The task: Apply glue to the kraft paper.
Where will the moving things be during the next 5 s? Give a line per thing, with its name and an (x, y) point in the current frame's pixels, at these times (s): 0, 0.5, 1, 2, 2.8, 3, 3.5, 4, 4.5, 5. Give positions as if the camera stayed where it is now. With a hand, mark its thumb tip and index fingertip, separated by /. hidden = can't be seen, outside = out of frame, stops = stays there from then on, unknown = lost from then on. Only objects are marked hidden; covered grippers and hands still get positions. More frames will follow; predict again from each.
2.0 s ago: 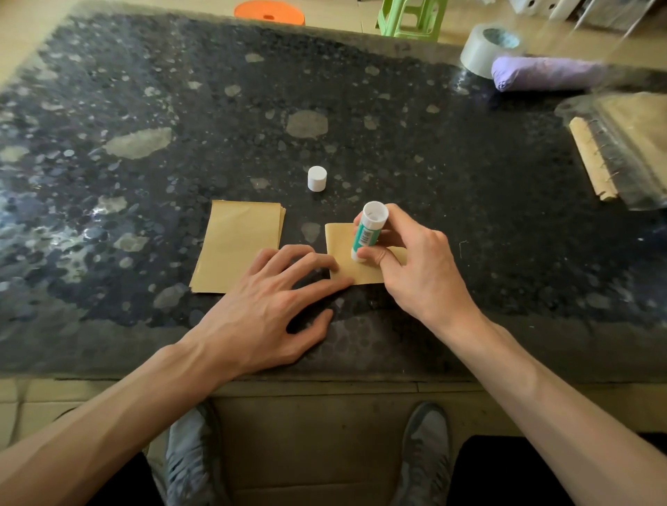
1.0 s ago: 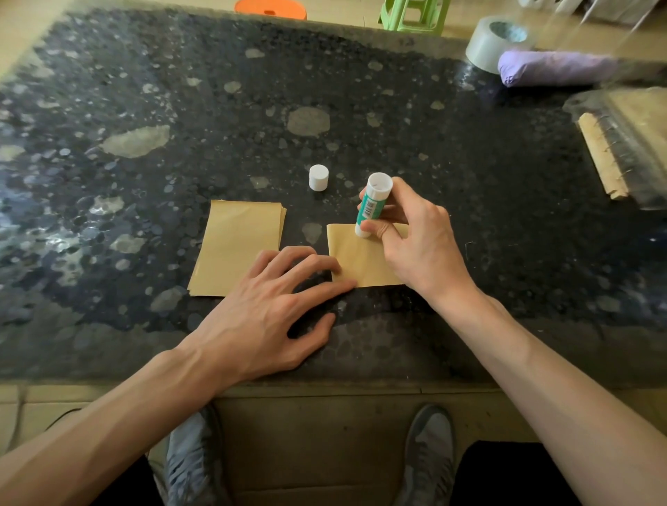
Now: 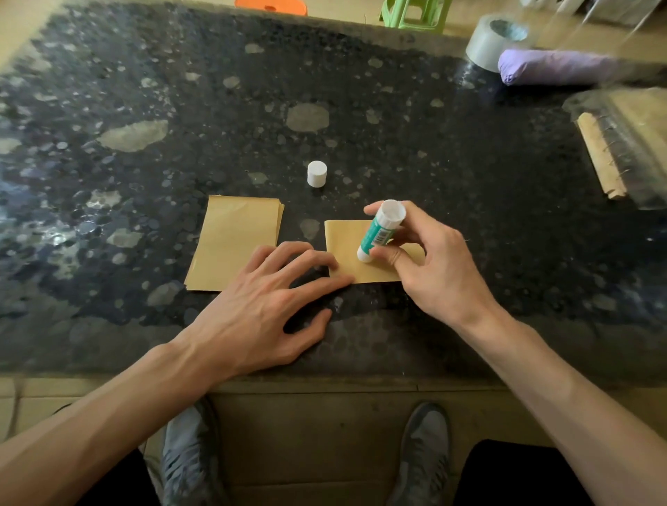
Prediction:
green and white glue stick: (380, 231) (376, 222) (382, 202) (441, 167) (394, 226) (392, 227) (391, 217) (391, 205) (395, 199) (410, 218)
right hand: (372, 248)/(368, 212) (363, 241)/(379, 217) (369, 219)/(385, 196) (425, 177)/(440, 161) (372, 242)/(386, 214) (373, 243)/(389, 216) (376, 233)/(390, 209) (376, 220)/(390, 197) (382, 212)/(394, 194) (393, 233)/(405, 208)

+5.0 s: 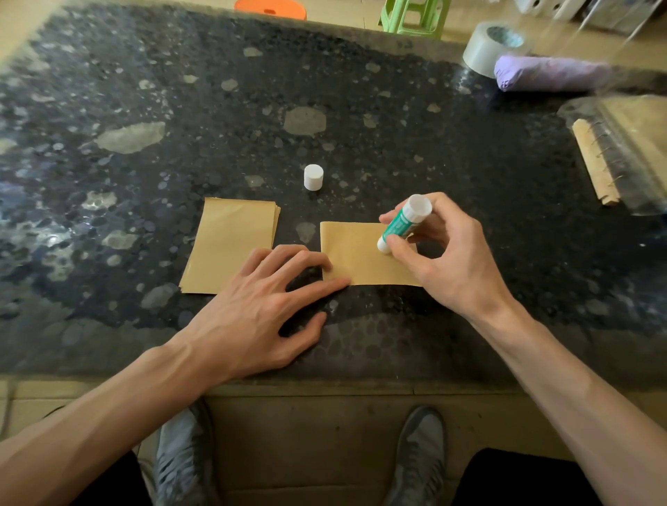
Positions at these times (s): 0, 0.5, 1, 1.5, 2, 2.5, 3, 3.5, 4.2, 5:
green and white glue stick: (404, 222) (397, 222) (392, 231) (391, 223) (392, 210) (393, 202) (410, 208) (395, 229) (398, 214) (403, 204)
right hand: (388, 238)/(399, 212) (384, 240)/(394, 210) (379, 250)/(395, 223) (375, 241)/(393, 212) (376, 228)/(395, 199) (379, 219)/(396, 189) (393, 221)/(404, 194) (384, 248)/(391, 221) (385, 232)/(396, 207) (392, 220)/(402, 195)

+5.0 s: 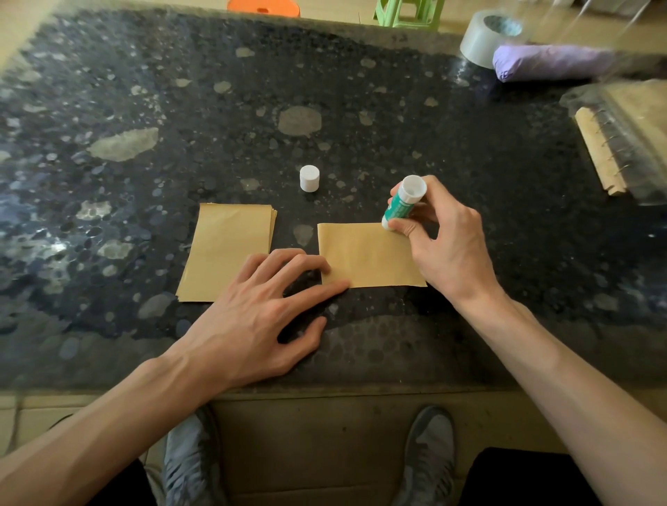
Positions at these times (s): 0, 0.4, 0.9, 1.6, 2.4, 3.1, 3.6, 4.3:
green and white glue stick: (402, 202) (424, 198) (406, 227) (406, 219) (408, 205) (440, 186) (414, 229) (419, 217)
right hand: (392, 219)/(401, 193) (405, 212)/(418, 187) (398, 247)/(396, 220) (394, 240)/(402, 214) (394, 223)/(405, 198) (419, 199)/(439, 182) (397, 250)/(410, 221) (400, 237)/(416, 208)

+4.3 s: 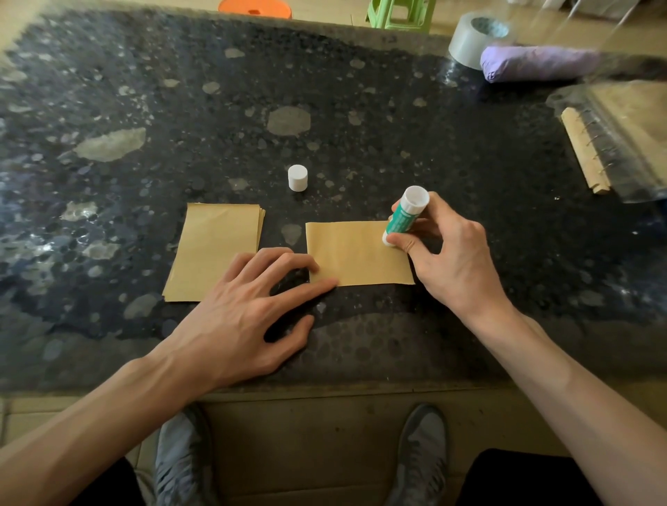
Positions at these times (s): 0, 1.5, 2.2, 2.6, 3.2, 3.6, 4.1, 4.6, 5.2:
green and white glue stick: (405, 215) (420, 202) (409, 227) (413, 220) (414, 206) (414, 197) (392, 193) (329, 226) (321, 219)
left hand: (309, 316)/(330, 273) (310, 316)/(331, 273) (309, 315)/(330, 272) (309, 315)/(330, 274) (310, 316)/(331, 273) (310, 316)/(331, 272) (310, 314)/(331, 271) (304, 317)/(322, 283) (303, 314)/(321, 284)
right hand: (387, 235)/(403, 207) (401, 215)/(412, 192) (399, 249)/(402, 221) (403, 241)/(407, 214) (404, 225)/(410, 200) (402, 217)/(411, 191) (373, 209)/(385, 185) (322, 247)/(317, 217) (321, 242)/(319, 221)

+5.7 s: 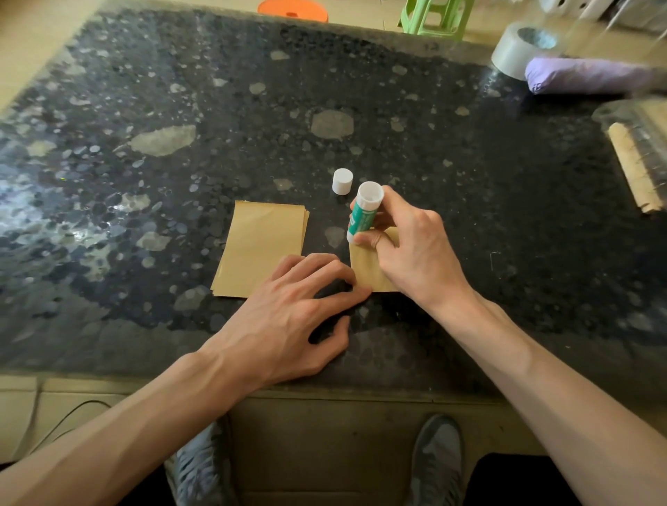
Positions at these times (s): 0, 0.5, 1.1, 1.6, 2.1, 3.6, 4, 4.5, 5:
green and white glue stick: (364, 212) (369, 204) (376, 231) (376, 234) (374, 231) (369, 241) (370, 244) (371, 252) (370, 257)
left hand: (347, 317)/(366, 289) (347, 317)/(366, 289) (340, 297)/(350, 294) (358, 269)/(356, 240) (350, 281)/(355, 240) (317, 264)/(352, 242) stops
right hand: (361, 233)/(367, 211) (364, 221)/(367, 201) (364, 253)/(365, 221) (367, 254)/(364, 225) (358, 250)/(365, 224) (363, 259)/(367, 238) (360, 265)/(367, 240) (373, 271)/(361, 240) (360, 280)/(359, 241)

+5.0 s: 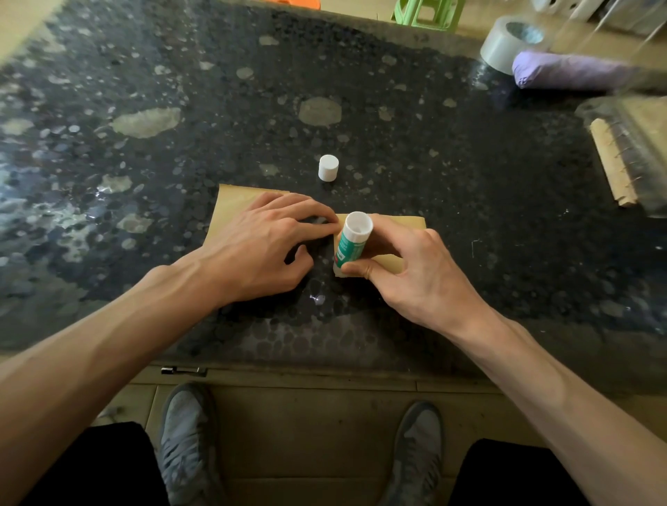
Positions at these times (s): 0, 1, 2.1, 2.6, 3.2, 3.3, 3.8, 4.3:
green and white glue stick: (352, 241) (361, 227) (370, 223) (370, 229) (389, 228) (392, 229) (404, 232) (411, 229)
left hand: (300, 248)/(335, 227) (305, 247)/(336, 227) (342, 260)/(337, 226) (340, 261)/(333, 221) (343, 261)/(334, 222) stops
right hand: (342, 264)/(342, 225) (349, 248)/(356, 224) (357, 241)/(364, 209) (362, 250)/(372, 224) (375, 250)/(390, 225) (377, 251)/(392, 223) (397, 252)/(404, 222) (392, 246)/(412, 228)

